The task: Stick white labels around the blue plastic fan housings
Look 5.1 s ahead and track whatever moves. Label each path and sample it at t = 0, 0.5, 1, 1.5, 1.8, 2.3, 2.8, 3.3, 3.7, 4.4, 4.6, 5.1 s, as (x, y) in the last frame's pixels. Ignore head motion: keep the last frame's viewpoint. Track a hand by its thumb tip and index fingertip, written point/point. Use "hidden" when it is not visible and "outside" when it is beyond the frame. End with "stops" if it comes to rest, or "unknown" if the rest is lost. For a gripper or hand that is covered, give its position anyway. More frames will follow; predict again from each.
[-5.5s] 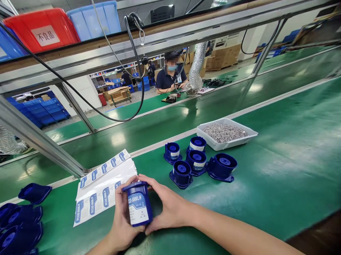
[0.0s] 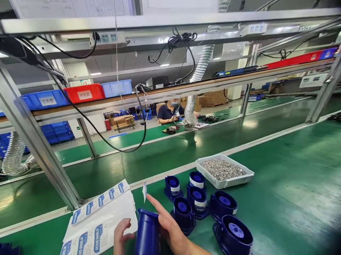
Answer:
blue plastic fan housing: (148, 233) (145, 250) (139, 250) outside (137, 247) (132, 240) stops
white and blue label: (144, 192) (137, 197) (140, 195) (143, 194) (140, 197) (144, 200) (143, 227) (143, 236) (143, 240) (144, 243) stops
right hand: (159, 214)/(147, 197) (154, 232)/(142, 203) outside/(143, 204) (141, 248)/(144, 200) outside/(141, 207) (152, 222)/(150, 211) (151, 226)/(152, 230) (145, 226)/(154, 236) (145, 229)/(153, 240) (147, 234)/(153, 242) stops

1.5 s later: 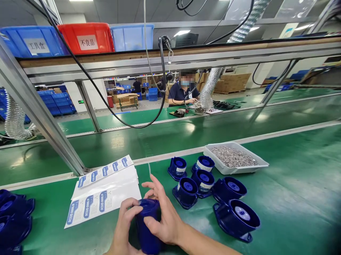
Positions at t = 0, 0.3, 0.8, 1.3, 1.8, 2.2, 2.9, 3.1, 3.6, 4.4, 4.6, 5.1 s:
blue plastic fan housing: (149, 225) (142, 214) (136, 208) stops
white and blue label: (150, 170) (145, 173) (151, 176) (149, 199) (149, 207) (147, 209) stops
left hand: (146, 236)/(140, 208) (145, 225)/(134, 199) (140, 216)/(130, 192) (140, 218)/(132, 191) (140, 219)/(132, 190) stops
right hand: (146, 216)/(151, 176) (139, 245)/(147, 182) (159, 196)/(158, 187) (158, 200)/(159, 204) (152, 199)/(158, 207) (151, 201)/(157, 210) (152, 205)/(156, 211) (152, 206)/(156, 212) (153, 206)/(156, 212) (153, 205)/(157, 211) stops

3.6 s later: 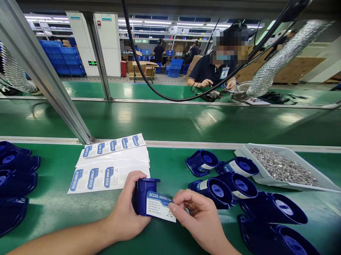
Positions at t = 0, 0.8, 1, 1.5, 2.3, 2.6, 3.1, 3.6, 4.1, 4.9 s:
blue plastic fan housing: (146, 197) (146, 197) (146, 197) (146, 197) (146, 197) (149, 198) (151, 200) (156, 204) (155, 204) (160, 209)
white and blue label: (161, 206) (161, 206) (161, 206) (161, 205) (161, 204) (160, 205) (161, 207) (164, 212) (163, 212) (167, 220)
left hand: (149, 210)/(147, 178) (149, 209)/(147, 178) (149, 209)/(147, 178) (148, 211)/(147, 179) (148, 211)/(146, 179) (155, 209)/(147, 180) (160, 214)/(146, 182) (155, 212)/(152, 187) (155, 213)/(157, 192) (157, 212)/(162, 196)
right hand: (169, 203)/(172, 210) (169, 201)/(172, 208) (168, 201)/(172, 208) (168, 200)/(172, 207) (167, 199)/(172, 207) (167, 199)/(171, 206) (171, 195)/(173, 209) (159, 204)/(160, 178) (152, 216)/(155, 182) (157, 217)/(158, 186)

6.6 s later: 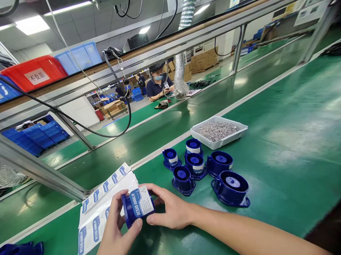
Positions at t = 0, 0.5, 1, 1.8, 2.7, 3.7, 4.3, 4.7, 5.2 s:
blue plastic fan housing: (138, 205) (143, 215) (144, 216) (143, 216) (143, 216) (145, 217) (147, 220) (146, 217) (147, 221)
white and blue label: (142, 202) (145, 212) (147, 214) (148, 217) (148, 216) (150, 217) (152, 221) (149, 218) (150, 223)
left hand: (136, 215)/(126, 193) (144, 224)/(138, 204) (146, 225)/(139, 210) (149, 225)/(140, 215) (150, 224)/(139, 215) (151, 218)/(140, 210) (147, 206)/(142, 206) (138, 199)/(135, 197) (137, 202)/(137, 201)
right hand: (149, 225)/(137, 190) (154, 229)/(143, 200) (151, 232)/(144, 203) (153, 236)/(146, 205) (155, 234)/(146, 206) (154, 227)/(145, 207) (148, 213)/(150, 208) (150, 240)/(145, 210) (141, 211)/(147, 211)

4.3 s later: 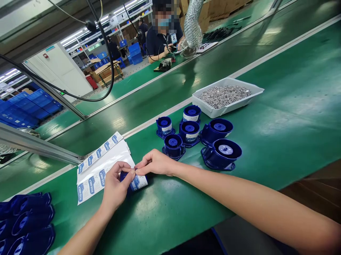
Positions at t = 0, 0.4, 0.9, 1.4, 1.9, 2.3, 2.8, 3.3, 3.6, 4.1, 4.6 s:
blue plastic fan housing: (134, 181) (134, 178) (134, 181) (134, 183) (136, 184) (137, 186) (133, 186) (130, 175) (128, 181) (127, 177) (127, 177)
white and blue label: (139, 181) (137, 179) (137, 182) (137, 182) (139, 188) (140, 188) (135, 189) (132, 179) (130, 185) (129, 184) (126, 184)
left hand: (135, 169)/(130, 170) (126, 164)/(124, 162) (125, 167)/(126, 165) (121, 171)/(122, 164) (125, 176)/(125, 166) (127, 178)/(126, 168) (111, 167)/(119, 165) (112, 178)/(115, 162) (116, 181)/(121, 166) (121, 176)/(123, 165) (120, 174)/(121, 160)
right hand: (135, 176)/(138, 171) (137, 194)/(134, 173) (129, 174)/(136, 173) (135, 197)/(128, 178) (129, 187)/(131, 179) (137, 183)/(137, 176) (130, 179)/(132, 173) (134, 173)/(125, 157) (133, 180)/(123, 159) (130, 181)/(129, 155) (127, 182)/(133, 155)

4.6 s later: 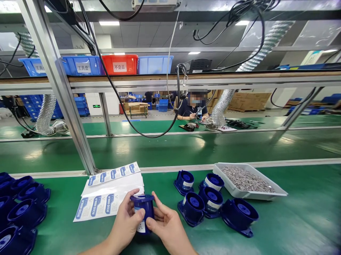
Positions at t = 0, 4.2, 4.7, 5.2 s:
blue plastic fan housing: (143, 214) hidden (233, 216) (233, 216)

